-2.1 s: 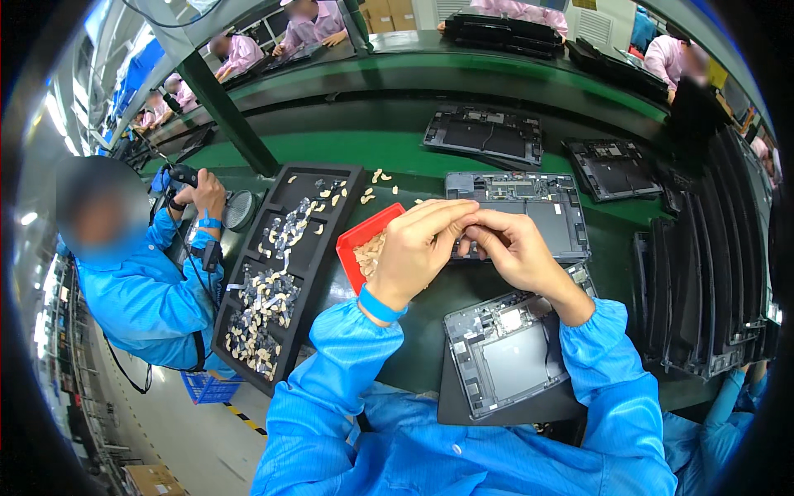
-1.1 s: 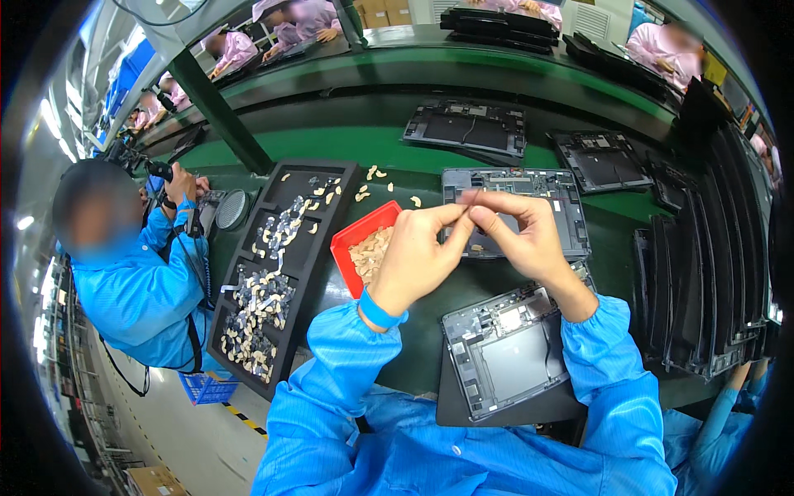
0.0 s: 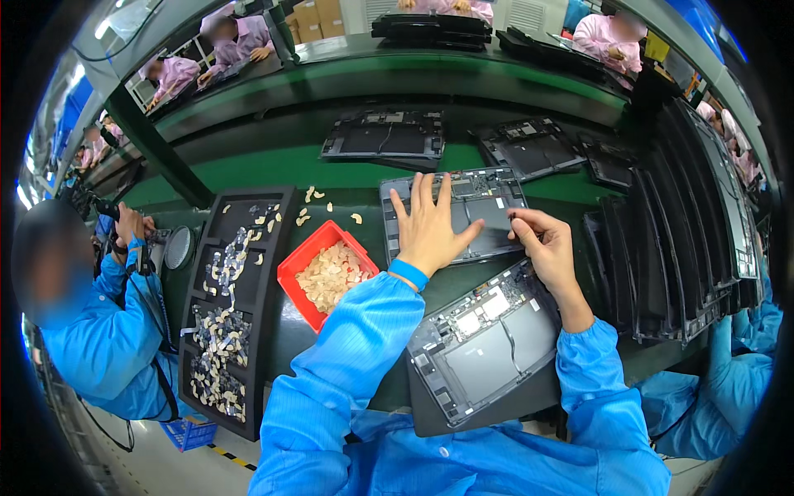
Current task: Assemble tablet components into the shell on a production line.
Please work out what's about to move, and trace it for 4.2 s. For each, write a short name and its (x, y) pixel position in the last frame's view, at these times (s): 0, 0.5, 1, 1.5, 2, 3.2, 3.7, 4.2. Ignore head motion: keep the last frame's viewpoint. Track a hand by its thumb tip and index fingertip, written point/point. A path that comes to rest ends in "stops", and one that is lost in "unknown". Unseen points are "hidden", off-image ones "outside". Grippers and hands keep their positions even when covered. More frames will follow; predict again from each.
open tablet shell with circuit board: (457, 216) (462, 244) (482, 281) stops
small black flex cable: (509, 213) (525, 220) (518, 223) (524, 228) (537, 237) (522, 244) stops
left hand: (482, 228)/(441, 176) (482, 250)/(442, 188) (497, 288)/(474, 223) (504, 279)/(498, 225) (510, 276)/(519, 238) (508, 272)/(508, 242) stops
right hand: (513, 221)/(507, 212) (528, 221)/(525, 223) (518, 220)/(518, 225) (530, 222)/(528, 226) (544, 232)/(542, 237) (528, 242)/(527, 247) stops

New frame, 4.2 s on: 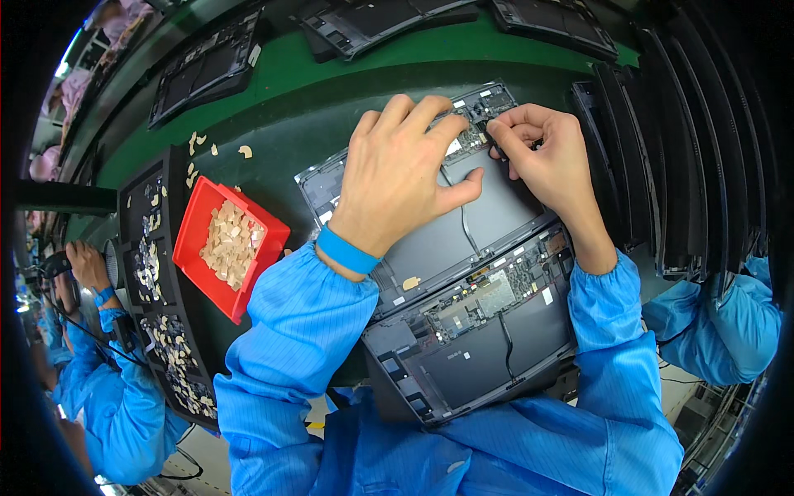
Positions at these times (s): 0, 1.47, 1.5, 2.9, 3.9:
open tablet shell with circuit board: (424, 198) (426, 198) (426, 198) (437, 186) (440, 183)
small black flex cable: (483, 126) (483, 128) (483, 128) (505, 114) (523, 139)
left hand: (468, 171)/(458, 131) (470, 169)/(459, 136) (470, 169)/(460, 137) (501, 163)/(495, 115) (507, 151)/(510, 137)
right hand: (495, 126)/(495, 133) (494, 128)/(494, 135) (494, 128)/(494, 135) (520, 107)/(514, 106) (524, 87)/(513, 85)

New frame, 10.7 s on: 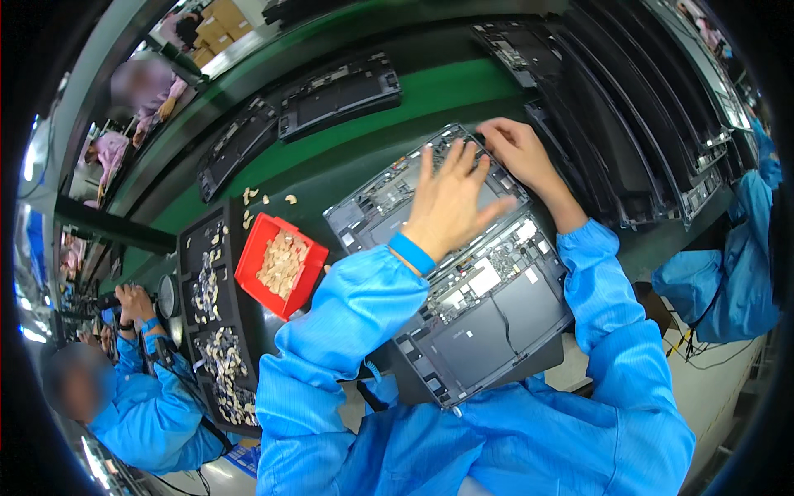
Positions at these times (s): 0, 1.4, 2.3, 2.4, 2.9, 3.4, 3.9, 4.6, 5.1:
open tablet shell with circuit board: (428, 205) (411, 134) (226, 161) (201, 168) stops
open tablet shell with circuit board: (237, 145) (209, 141) (322, 118) (387, 118) (421, 155) (406, 166) stops
small black flex cable: hidden hidden hidden hidden hidden (228, 224) (227, 229) (277, 198) (277, 188)
left hand: (508, 205)/(478, 157) (176, 153)/(182, 151) (209, 195)/(222, 188) (204, 230)/(201, 221) (224, 239)/(218, 240) (226, 233)/(224, 231) (230, 234)/(220, 222) (283, 239)/(283, 220) (281, 207)/(271, 186)
right hand: (482, 130)/(480, 134) (504, 104)/(509, 100) (384, 52)/(383, 66) (459, 68)/(452, 78) (467, 120)/(469, 92) (359, 184)/(351, 162) (339, 218)/(331, 201) (285, 188)/(281, 208) (297, 206)/(280, 192)

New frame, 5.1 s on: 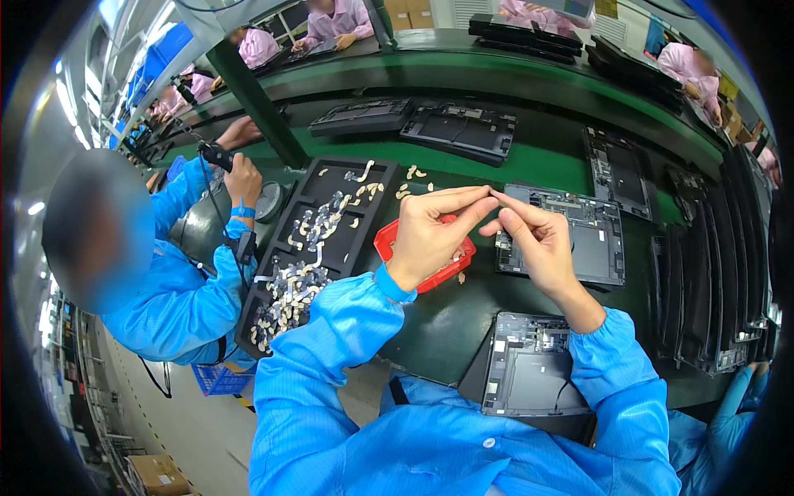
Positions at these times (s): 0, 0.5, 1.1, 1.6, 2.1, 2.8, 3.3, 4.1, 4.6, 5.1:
open tablet shell with circuit board: (459, 129) (459, 129) (459, 129) (459, 129) (459, 129) (431, 128) (468, 92) (566, 149) stops
open tablet shell with circuit board: (561, 236) (561, 236) (561, 236) (561, 236) (561, 236) (561, 236) (561, 236) (561, 236) (558, 247) (564, 278)
small black flex cable: (491, 191) (466, 191) (463, 232) (459, 212) (506, 208) (621, 277) (617, 268) (615, 262) (618, 267) (610, 240)
left hand: (485, 207)/(485, 186) (412, 184)/(412, 182) (450, 237)/(454, 220) (451, 222)/(443, 237) (501, 229)/(486, 255) (406, 130)/(367, 125) (421, 68)/(414, 69) (527, 121)/(500, 97) (528, 216)/(524, 191) (571, 242)/(598, 245)
right hand: (502, 215)/(488, 195) (489, 204)/(471, 192) (472, 242)/(457, 238) (483, 234)/(466, 212) (509, 213)/(497, 210) (623, 280)/(621, 275) (618, 273)/(616, 267) (617, 268)/(617, 257) (620, 271)/(619, 273) (617, 235)/(615, 240)

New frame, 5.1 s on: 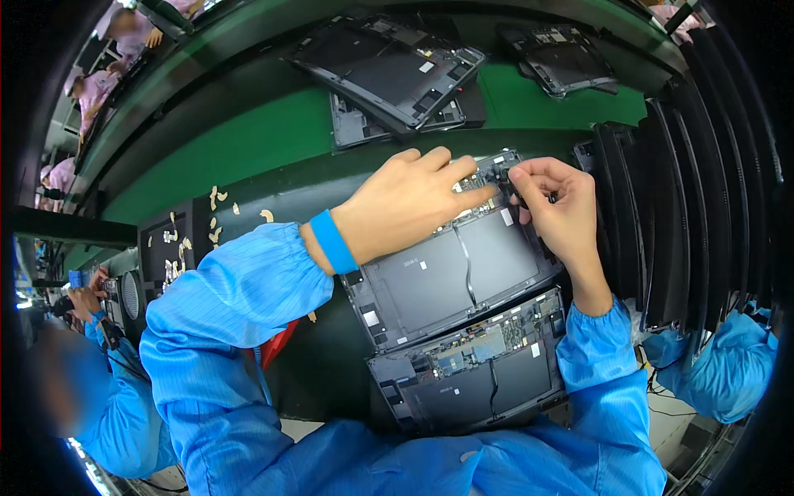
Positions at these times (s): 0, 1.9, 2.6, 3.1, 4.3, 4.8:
small black flex cable: (505, 177) (500, 198) (496, 201) (498, 205) (522, 217) (530, 219)
right hand: (514, 169)/(512, 173) (510, 195)/(509, 199) (507, 199)/(505, 204) (504, 201)/(505, 205) (531, 215)/(526, 212) (560, 191)/(540, 202)

